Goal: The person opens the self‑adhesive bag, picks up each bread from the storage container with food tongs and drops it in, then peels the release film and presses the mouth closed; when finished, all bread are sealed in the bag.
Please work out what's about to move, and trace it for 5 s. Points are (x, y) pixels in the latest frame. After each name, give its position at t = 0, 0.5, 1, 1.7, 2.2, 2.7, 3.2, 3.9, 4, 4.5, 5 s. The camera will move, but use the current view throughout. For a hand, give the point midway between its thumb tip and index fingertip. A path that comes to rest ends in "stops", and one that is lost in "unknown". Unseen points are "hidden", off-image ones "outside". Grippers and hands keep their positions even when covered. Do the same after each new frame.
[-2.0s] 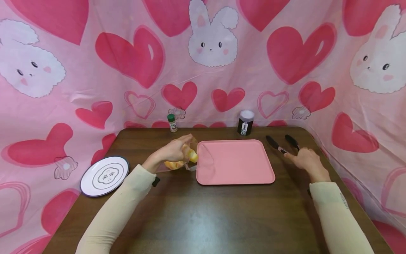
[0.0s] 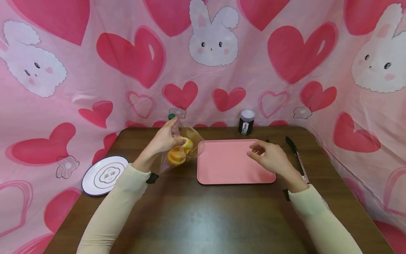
clear plastic bag with bread: (180, 149) (186, 147) (189, 147) (190, 148) (191, 151) (201, 154) (206, 157) (219, 160) (220, 160) (215, 154) (215, 147)
left hand: (181, 129) (184, 127) (187, 126) (188, 126) (186, 127) (188, 128) (184, 129) (194, 131) (195, 132) (192, 131) (189, 126)
right hand: (250, 152) (215, 168) (194, 162) (191, 153) (199, 151) (207, 137) (214, 132) (221, 131) (222, 131) (230, 127) (242, 121)

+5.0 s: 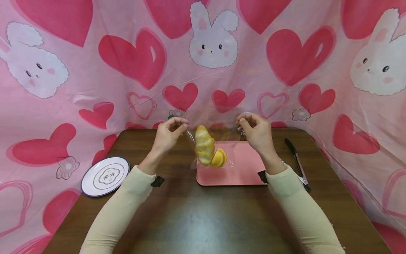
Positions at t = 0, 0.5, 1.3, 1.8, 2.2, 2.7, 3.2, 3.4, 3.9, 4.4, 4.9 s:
clear plastic bag with bread: (212, 144) (218, 143) (215, 143) (211, 143) (208, 145) (206, 148) (200, 151) (200, 152) (206, 158) (206, 158) (203, 154)
left hand: (187, 123) (190, 125) (189, 120) (187, 118) (187, 118) (190, 118) (193, 121) (195, 123) (203, 127) stops
right hand: (239, 119) (241, 116) (244, 116) (241, 122) (240, 126) (240, 129) (237, 122) (226, 125) (207, 131) (205, 129) (204, 125)

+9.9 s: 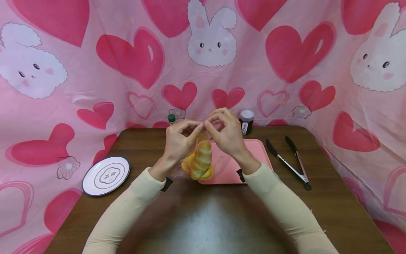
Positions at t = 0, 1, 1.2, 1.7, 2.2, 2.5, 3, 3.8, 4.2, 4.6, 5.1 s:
clear plastic bag with bread: (201, 155) (201, 152) (200, 150) (196, 145) (191, 142) (186, 139) (182, 138) (181, 138) (183, 138) (172, 140) (175, 139)
thin clear release film strip: hidden (212, 118) (214, 115) (224, 110) (234, 107) (240, 107) (250, 108) (257, 109) (261, 109) (278, 125) (288, 144)
left hand: (203, 127) (195, 120) (192, 118) (184, 110) (172, 106) (165, 104) (159, 102) (156, 102) (158, 101) (157, 103) (152, 103)
right hand: (205, 124) (223, 113) (226, 110) (242, 106) (257, 102) (268, 100) (282, 100) (293, 102) (296, 103) (301, 103) (301, 126)

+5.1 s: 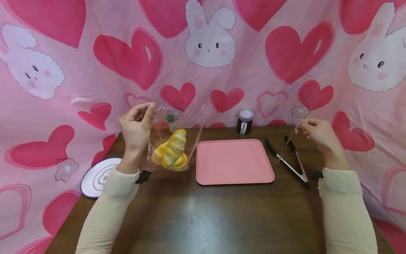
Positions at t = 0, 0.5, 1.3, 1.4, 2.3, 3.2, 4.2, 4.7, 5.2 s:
clear plastic bag with bread: (174, 141) (170, 140) (170, 141) (170, 141) (175, 142) (187, 144) (217, 143) stops
thin clear release film strip: (287, 143) (294, 165) (292, 174) (292, 173) hidden hidden hidden hidden hidden
left hand: (152, 104) (150, 105) (150, 105) (150, 105) (159, 106) (171, 109) (180, 121) (189, 126) (184, 122)
right hand: (300, 125) (295, 144) (293, 154) (293, 154) (265, 135) (219, 130) (228, 114) (229, 112) (234, 112)

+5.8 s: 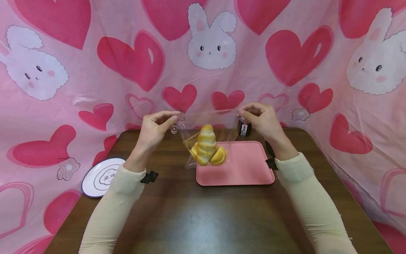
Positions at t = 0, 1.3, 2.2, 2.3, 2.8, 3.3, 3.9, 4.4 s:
clear plastic bag with bread: (209, 140) (207, 144) (205, 146) (205, 147) (210, 147) (219, 147) (214, 153) (212, 158)
left hand: (178, 115) (174, 122) (173, 126) (173, 126) (176, 130) (179, 135) (211, 129) (214, 137)
right hand: (239, 112) (243, 117) (241, 120) (240, 120) (239, 119) (234, 119) (226, 124) (220, 129)

